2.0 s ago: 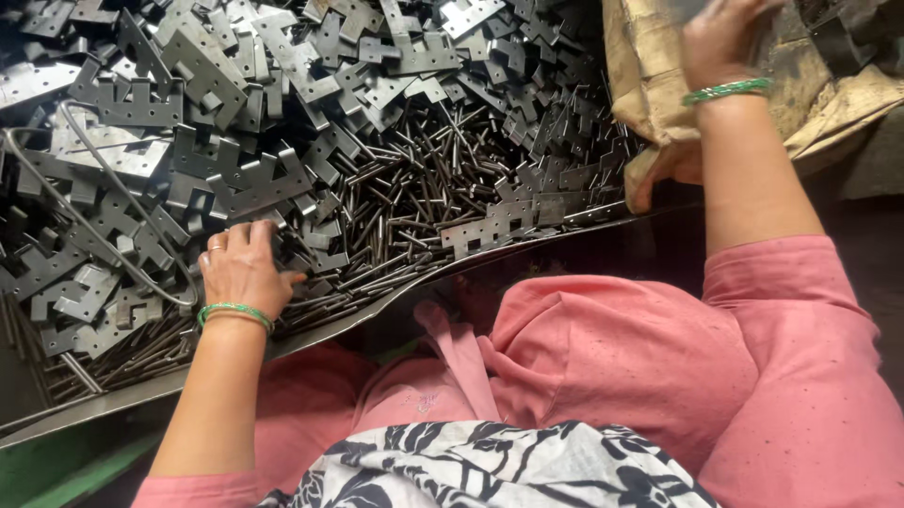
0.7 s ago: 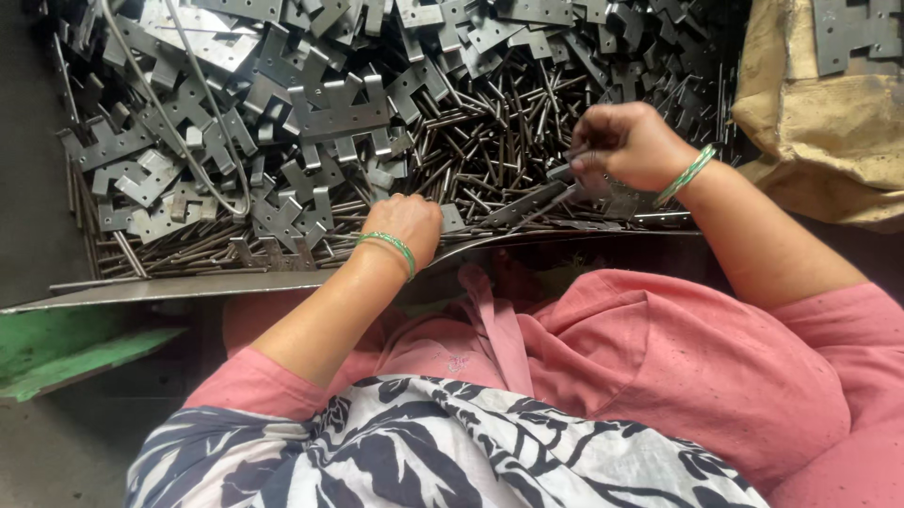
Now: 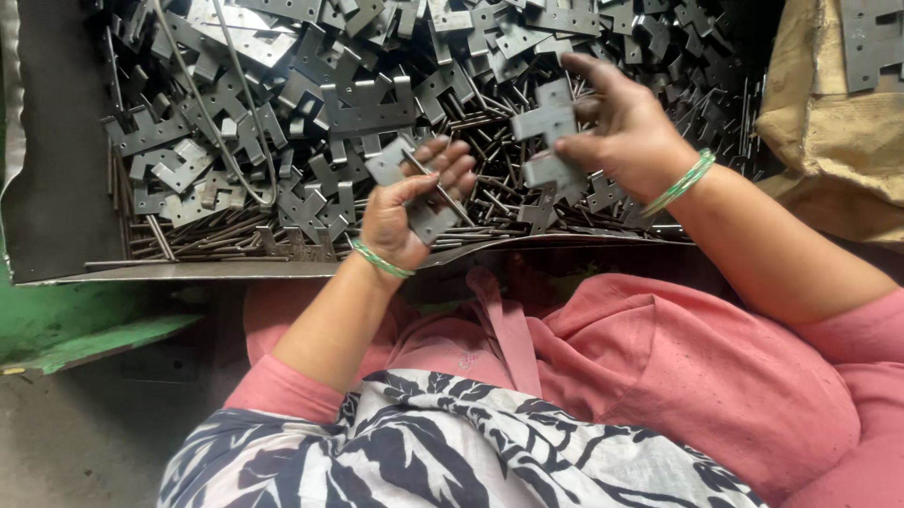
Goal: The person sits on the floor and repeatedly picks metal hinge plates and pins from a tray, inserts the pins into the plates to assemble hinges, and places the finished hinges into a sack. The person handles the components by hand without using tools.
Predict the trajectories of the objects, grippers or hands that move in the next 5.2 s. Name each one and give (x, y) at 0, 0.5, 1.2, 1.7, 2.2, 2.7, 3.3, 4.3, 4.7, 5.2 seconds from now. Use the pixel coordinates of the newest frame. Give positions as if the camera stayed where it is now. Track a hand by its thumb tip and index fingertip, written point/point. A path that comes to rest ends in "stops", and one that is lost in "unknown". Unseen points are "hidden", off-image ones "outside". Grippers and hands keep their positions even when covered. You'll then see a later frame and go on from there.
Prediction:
notched steel hinge plate: (410, 190) (427, 175) (422, 190) (436, 198) (453, 173) (416, 272) stops
notched steel hinge plate: (551, 137) (457, 195) (460, 201) (491, 151) (542, 127) (556, 124) (537, 127) hidden hidden hidden
steel hinge pin: (438, 186) (442, 197) (448, 213) (468, 168) (518, 136) (533, 135) (506, 131) hidden hidden hidden
notched steel hinge plate: hidden hidden hidden hidden (340, 193) (357, 159) (390, 181) hidden hidden hidden
left hand: (425, 173)/(437, 142) (395, 162)/(455, 150) (417, 150)/(462, 146) (411, 155)/(467, 149) (474, 192)/(473, 177) (386, 188)/(349, 179) (305, 149)/(387, 139) (430, 294)/(411, 263) (421, 284)/(397, 244) (424, 289)/(403, 253)
right hand: (563, 147)/(561, 63) (471, 215)/(448, 165) (488, 247)/(453, 190) (500, 191)/(490, 131) (543, 160)/(547, 109) (556, 153)/(560, 107) (528, 160)/(537, 101) (854, 64)/(853, 44) (769, 72)/(752, 50) (537, 204)/(554, 178)

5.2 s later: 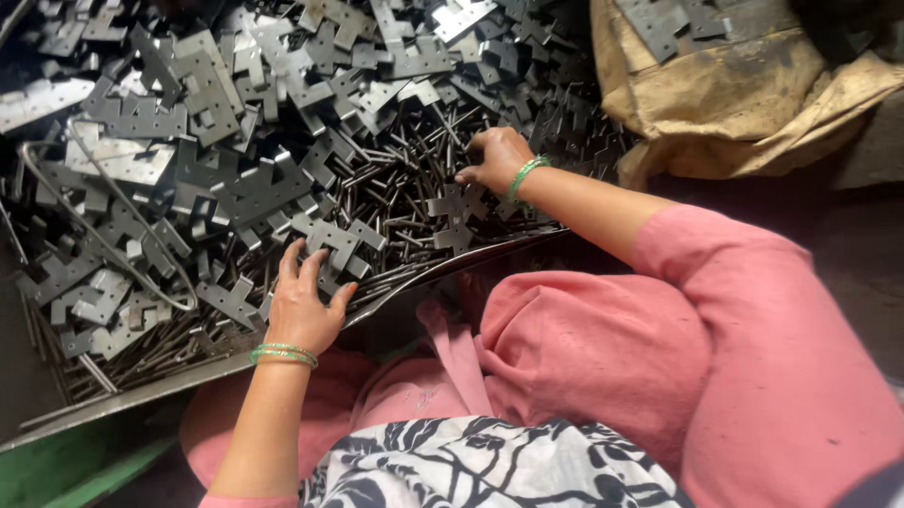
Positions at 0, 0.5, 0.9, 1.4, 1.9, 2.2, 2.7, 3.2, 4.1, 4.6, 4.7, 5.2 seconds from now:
notched steel hinge plate: (339, 243) (339, 243) (339, 243) (339, 243) (339, 243) (339, 243) (339, 243) (335, 237) (355, 200) (355, 200) (355, 200) (352, 207)
assembled steel hinge: (667, 20) (667, 20) (667, 20) (667, 20) (667, 20) (689, 51) (697, 28) hidden hidden hidden hidden hidden
notched steel hinge plate: hidden hidden hidden hidden hidden hidden hidden hidden hidden (518, 101) (515, 96) (500, 37)
steel hinge pin: hidden hidden hidden hidden hidden hidden hidden hidden (487, 165) (489, 139) (489, 137) (492, 110)
left hand: (351, 288)/(322, 253) (336, 319)/(308, 289) (344, 319)/(318, 288) (347, 319)/(321, 290) (350, 324)/(325, 292) (346, 317)/(321, 284) (341, 313)/(312, 272) (338, 245)/(311, 216) (336, 221)/(303, 151) (356, 211)/(285, 147) (356, 213)/(286, 146) (344, 204)/(319, 172)
right hand: (462, 180)/(477, 149) (460, 184)/(465, 176) (454, 186)/(458, 175) (459, 191)/(463, 181) (724, 20)/(730, 8) (672, 53)/(698, 33) (659, 24)/outside unknown

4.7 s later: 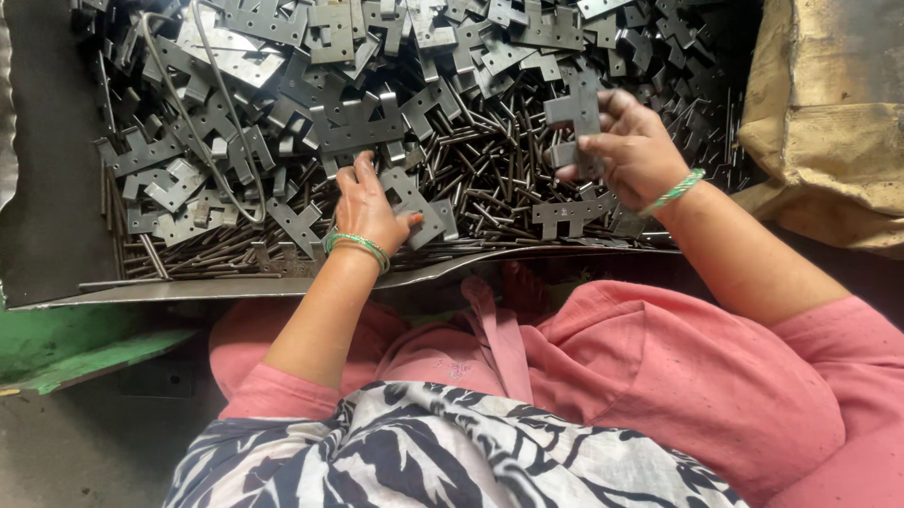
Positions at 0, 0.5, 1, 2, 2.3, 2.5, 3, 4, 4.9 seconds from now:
notched steel hinge plate: (418, 207) (414, 214) (324, 194) hidden hidden hidden hidden hidden hidden
notched steel hinge plate: (575, 121) (563, 73) (594, 112) hidden hidden hidden hidden hidden hidden
steel hinge pin: (547, 157) (552, 133) (556, 109) hidden hidden hidden hidden hidden hidden
notched steel hinge plate: hidden hidden (401, 226) (392, 229) (412, 195) (387, 163) (407, 193) (464, 168) (369, 159)
steel hinge pin: hidden hidden hidden hidden hidden hidden (414, 125) (422, 136) (396, 160)
notched steel hinge plate: (571, 216) (571, 216) (571, 216) (571, 216) (571, 216) (571, 216) (571, 216) (560, 147) (529, 125)
left hand: (418, 218)/(366, 155) (408, 210)/(391, 179) (245, 154)/(316, 126) (387, 243)/(385, 200) (409, 204)/(405, 179) (389, 159)/(381, 140) (407, 193)/(424, 161) (449, 165)/(447, 159) (386, 134)/(398, 108)
right hand: (583, 138)/(580, 100) (569, 122)/(573, 81) (591, 136)/(579, 120) (660, 27)/outside outside outside (437, 122)/(412, 119) (586, 161)/(587, 145) (549, 140)/(527, 98)

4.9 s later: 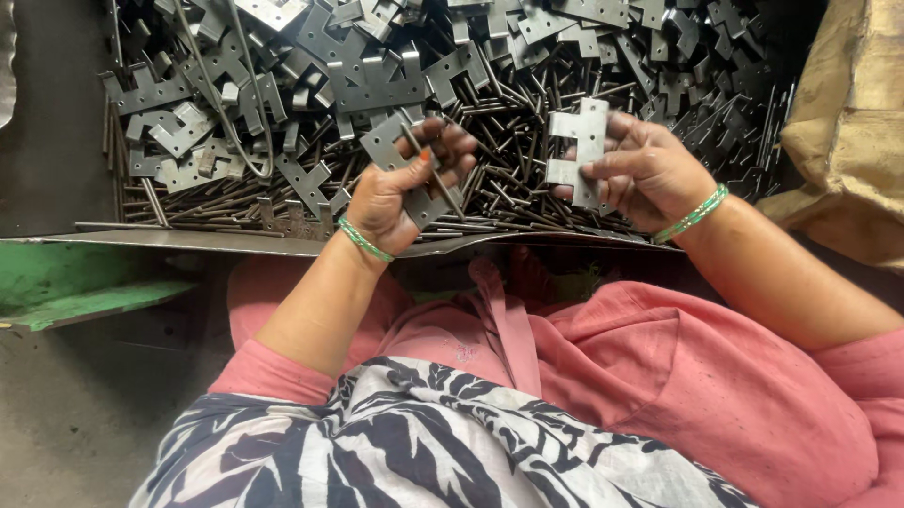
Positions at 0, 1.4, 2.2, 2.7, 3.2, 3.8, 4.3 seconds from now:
flat notched hinge blank: hidden (444, 76) outside outside outside hidden hidden
left hand: (425, 143)/(439, 118) (409, 212)/(413, 178) (87, 201)/(65, 160) (81, 213)/(39, 169) (100, 179)/(95, 172) (275, 99)/(268, 90) (374, 109)/(373, 29)
right hand: (588, 166)/(568, 122) (482, 69)/(476, 51) outside outside (319, 111)/(302, 97) (553, 119)/(550, 83) (572, 135)/(566, 124)

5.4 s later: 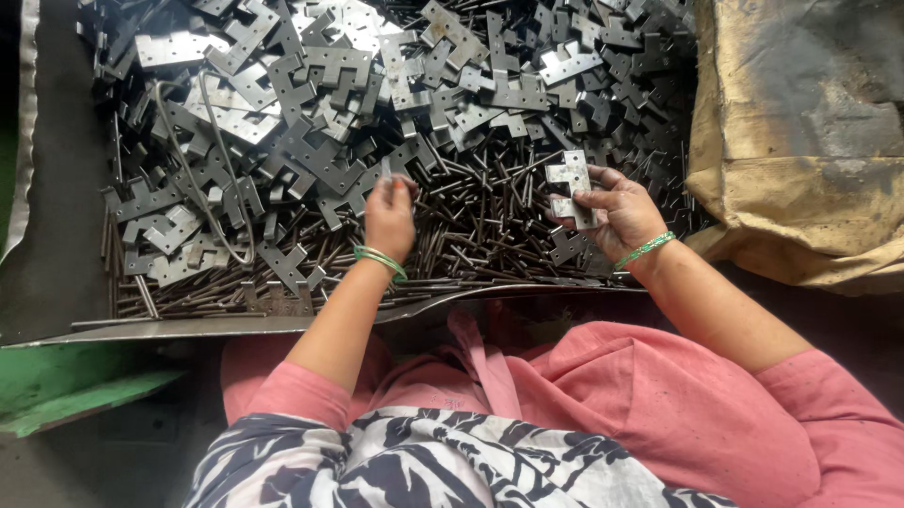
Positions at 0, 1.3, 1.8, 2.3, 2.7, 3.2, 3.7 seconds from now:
notched steel hinge plate: (571, 188) (416, 205) hidden hidden hidden hidden hidden
notched steel hinge plate: hidden hidden hidden hidden (345, 255) (318, 255) (427, 298)
left hand: (406, 174)/(414, 179) (383, 170)/(420, 158) (393, 213)/(372, 173) (376, 234)/(336, 200) (355, 264)/(339, 254) (292, 228)/(313, 238) (409, 304)/(418, 288)
right hand: (581, 193)/(575, 169) (450, 209)/(404, 159) unknown

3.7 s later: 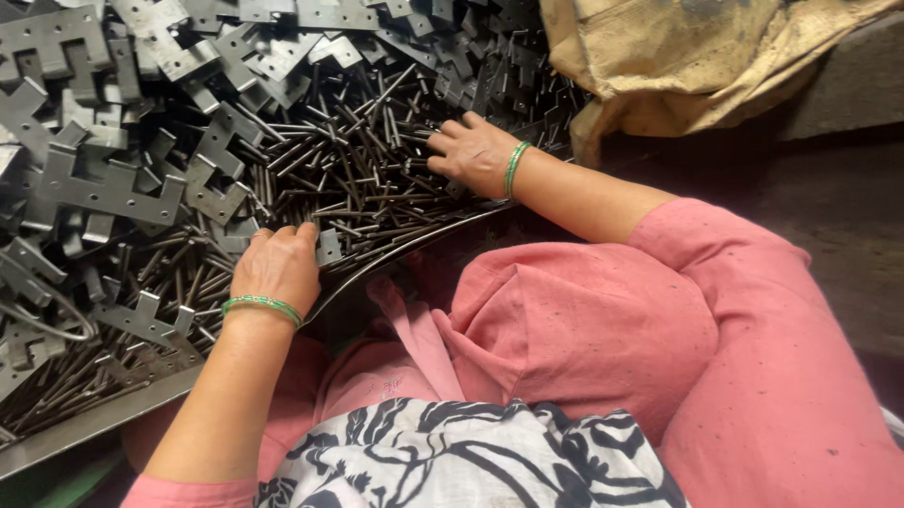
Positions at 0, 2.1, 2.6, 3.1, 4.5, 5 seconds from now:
notched steel hinge plate: hidden (142, 180) (96, 227) (256, 237) (251, 238) (256, 231)
bunch of hinge plates: hidden hidden hidden hidden (521, 122) (447, 103)
left hand: (299, 261)/(307, 239) (198, 180)/(116, 161) (93, 194)/(74, 151) (269, 249)/(245, 231) (267, 244)/(246, 222) (274, 242)/(254, 220)
right hand: (463, 175)/(446, 169) outside (532, 149)/(502, 117) (558, 157)/(511, 114) (560, 143)/(532, 126) (476, 99)/(448, 64)

